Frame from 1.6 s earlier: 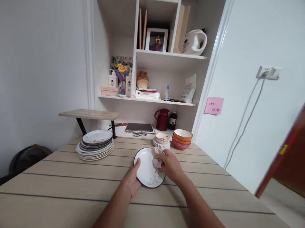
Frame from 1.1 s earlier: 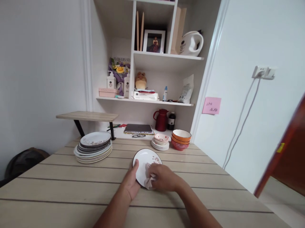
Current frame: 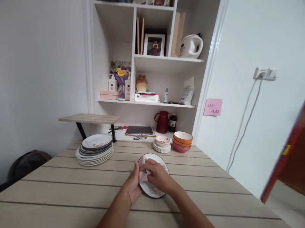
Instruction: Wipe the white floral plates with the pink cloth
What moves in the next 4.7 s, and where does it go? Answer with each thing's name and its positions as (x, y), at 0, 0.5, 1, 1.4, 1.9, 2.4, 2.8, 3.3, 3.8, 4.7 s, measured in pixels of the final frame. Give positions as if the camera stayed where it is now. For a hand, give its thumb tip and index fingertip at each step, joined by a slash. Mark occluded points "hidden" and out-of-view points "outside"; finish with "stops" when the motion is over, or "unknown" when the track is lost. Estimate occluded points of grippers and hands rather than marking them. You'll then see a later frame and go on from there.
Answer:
pink cloth: (144, 172) (155, 162) (152, 158) (161, 171) (144, 169) (154, 178) (152, 159) (159, 183) (152, 160) (151, 163)
right hand: (150, 177)/(139, 171) (159, 169)/(154, 164) (156, 166)/(147, 157) (167, 178)/(160, 171) (151, 175)/(143, 168) (159, 185)/(153, 178) (157, 166)/(150, 158) (163, 189)/(158, 183) (156, 165)/(150, 158) (156, 169)/(150, 161)

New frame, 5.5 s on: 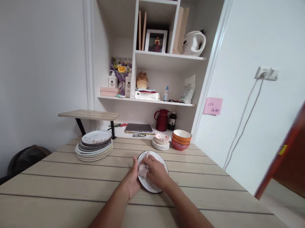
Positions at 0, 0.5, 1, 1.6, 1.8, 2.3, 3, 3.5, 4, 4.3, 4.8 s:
white floral plate: (152, 172) (150, 170) (150, 172) (143, 160) (146, 159) (153, 162) (154, 159) (152, 163) (153, 162) (152, 165) (149, 170)
pink cloth: (143, 168) (154, 166) (149, 167) (140, 157) (143, 156) (152, 160) (157, 161) (132, 157) (137, 156) (140, 158) (139, 170)
left hand: (138, 156)/(153, 158) (142, 159)/(146, 158) (147, 164)/(148, 160) (136, 156)/(140, 154) (141, 157)/(140, 153) (138, 161)/(134, 148) (151, 172)/(147, 168) (130, 156)/(126, 154) (134, 157)/(129, 154) (131, 153)/(138, 154) (141, 156)/(142, 159)
right hand: (150, 173)/(143, 166) (158, 170)/(154, 163) (159, 158)/(161, 144) (148, 160)/(142, 160) (154, 155)/(145, 154) (162, 152)/(154, 154) (164, 152)/(156, 154) (161, 153)/(154, 156) (163, 153)/(155, 154) (161, 155)/(154, 157) (155, 157)/(152, 155)

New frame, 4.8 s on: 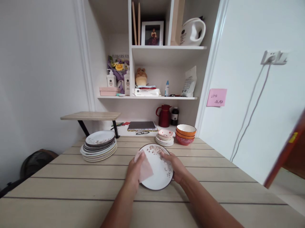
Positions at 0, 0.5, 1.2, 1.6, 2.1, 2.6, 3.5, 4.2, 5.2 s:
white floral plate: (154, 167) (152, 153) (159, 160) (153, 154) (160, 155) (158, 159) (156, 153) (156, 158) (162, 156)
pink cloth: (144, 167) (145, 166) (147, 164) (144, 164) (147, 160) (147, 159) (147, 163) (147, 156) (147, 151)
right hand: (160, 153)/(157, 152) (159, 152)/(156, 149) (167, 148)/(166, 144) (162, 149)/(162, 144) (167, 151)/(166, 142) (163, 151)/(163, 152) (163, 149)/(165, 140) (161, 153)/(161, 154) (164, 149)/(169, 137)

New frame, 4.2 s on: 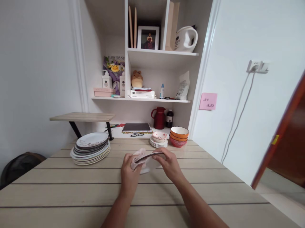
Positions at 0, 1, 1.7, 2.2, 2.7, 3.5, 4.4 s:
white floral plate: (149, 160) (155, 158) (150, 163) (147, 156) (147, 151) (146, 162) (149, 154)
pink cloth: (141, 158) (140, 153) (141, 159) (136, 163) (139, 167) (136, 162) (138, 157)
left hand: (141, 160)/(141, 159) (141, 163)/(145, 158) (141, 162)/(144, 160) (137, 155)/(138, 157) (140, 156)/(141, 156) (138, 157)/(136, 156) (139, 161)/(141, 156)
right hand: (154, 156)/(154, 156) (157, 152)/(162, 140) (153, 162)/(149, 163) (155, 152)/(154, 148) (157, 149)/(157, 143) (151, 157)/(150, 155) (157, 152)/(163, 137)

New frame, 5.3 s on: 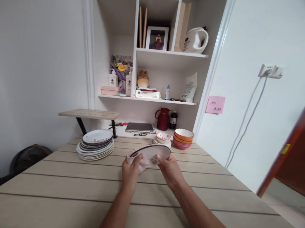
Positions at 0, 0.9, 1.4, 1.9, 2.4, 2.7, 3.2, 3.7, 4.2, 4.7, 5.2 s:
white floral plate: (150, 156) (157, 161) (152, 159) (152, 152) (159, 159) (156, 164) (151, 156) (154, 154) (156, 164) (152, 161) (155, 152)
pink cloth: (140, 163) (143, 155) (141, 160) (145, 166) (142, 154) (143, 155) (140, 164) (145, 160) (144, 158) (140, 161) (147, 167)
left hand: (141, 154)/(140, 154) (143, 163)/(149, 159) (144, 156)/(142, 157) (147, 156)/(147, 156) (142, 163)/(149, 158) (144, 162)/(149, 159) (141, 154)/(142, 157) (145, 160)/(147, 157) (145, 163)/(150, 160) (143, 156)/(142, 157) (150, 159)/(150, 159)
right hand: (157, 156)/(157, 151) (164, 158)/(160, 152) (158, 156)/(158, 154) (159, 151)/(156, 149) (168, 153)/(171, 138) (161, 160)/(155, 159) (160, 154)/(159, 149) (159, 154)/(162, 144) (160, 161)/(154, 159) (158, 157)/(158, 153) (165, 151)/(162, 144)

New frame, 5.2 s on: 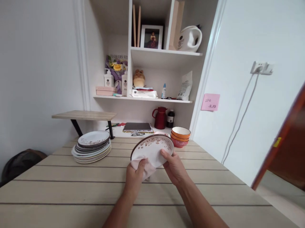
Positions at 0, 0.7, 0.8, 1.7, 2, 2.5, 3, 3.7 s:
white floral plate: (152, 151) (156, 162) (157, 161) (155, 155) (156, 159) (149, 150) (146, 151) (160, 166)
pink cloth: (144, 167) (141, 160) (143, 162) (144, 169) (143, 168) (139, 166) (137, 164) (149, 170)
left hand: (147, 159)/(147, 158) (142, 166)/(146, 160) (142, 165)/(146, 160) (148, 163)/(146, 163) (145, 164)/(146, 165) (138, 154)/(139, 156) (138, 154)/(139, 157) (145, 168)/(149, 164)
right hand: (162, 150)/(159, 144) (164, 158)/(165, 156) (164, 158)/(165, 156) (163, 154)/(164, 142) (165, 158)/(166, 153) (157, 155)/(155, 148) (160, 152)/(161, 141) (169, 155)/(165, 149)

